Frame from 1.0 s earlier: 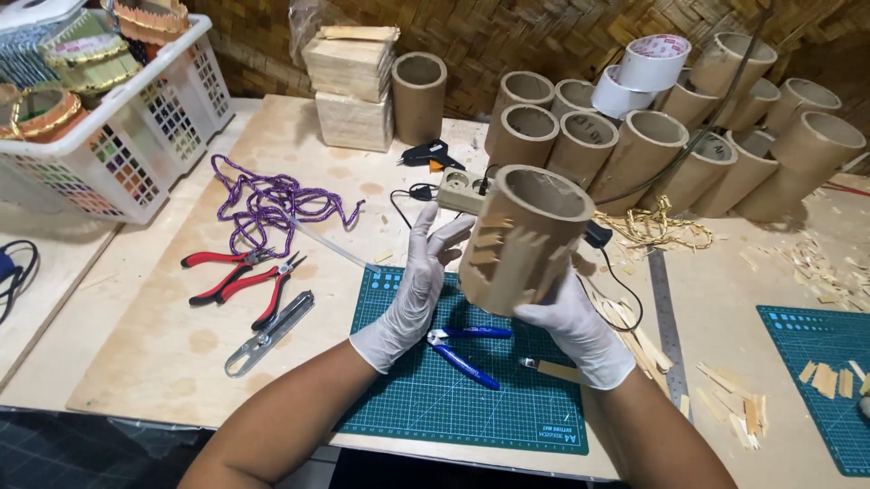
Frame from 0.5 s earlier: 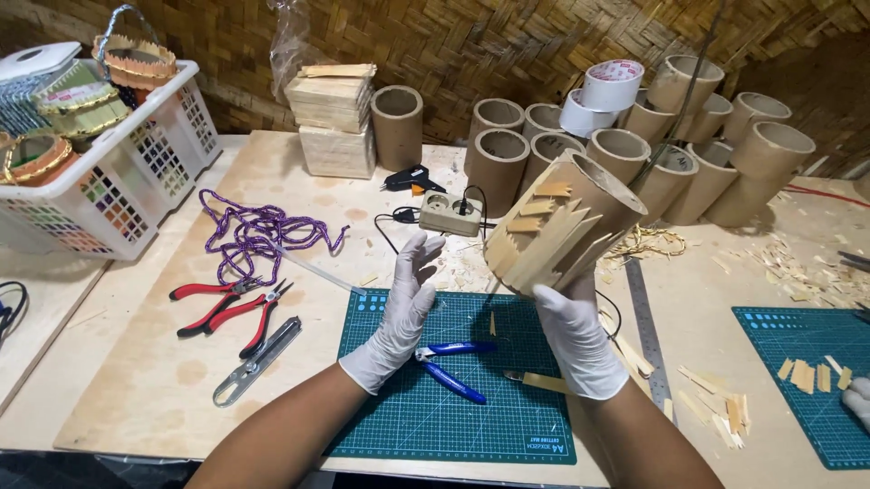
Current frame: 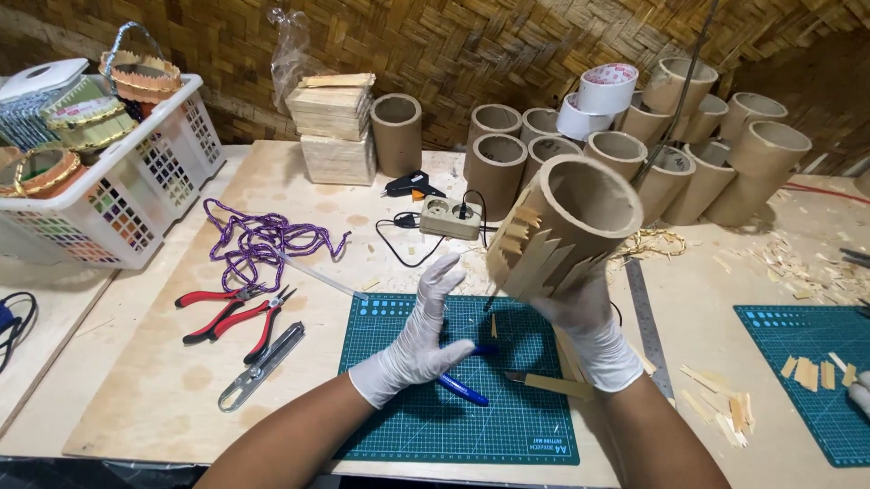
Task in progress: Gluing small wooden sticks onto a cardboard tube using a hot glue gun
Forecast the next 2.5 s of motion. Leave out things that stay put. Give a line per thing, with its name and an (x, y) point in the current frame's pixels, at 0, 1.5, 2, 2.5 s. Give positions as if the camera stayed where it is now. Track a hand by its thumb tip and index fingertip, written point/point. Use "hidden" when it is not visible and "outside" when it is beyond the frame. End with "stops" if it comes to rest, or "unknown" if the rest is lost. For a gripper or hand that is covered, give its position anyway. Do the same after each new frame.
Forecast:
cardboard tube decorated with wooden sticks: (561, 228) (525, 286) (511, 246) (503, 248)
left hand: (477, 347)/(467, 268) (478, 431)/(498, 374) (463, 343)/(454, 273) (469, 334)/(456, 268)
right hand: (535, 313)/(553, 241) (509, 310)/(536, 225) (497, 316)/(533, 225) (488, 308)/(530, 233)

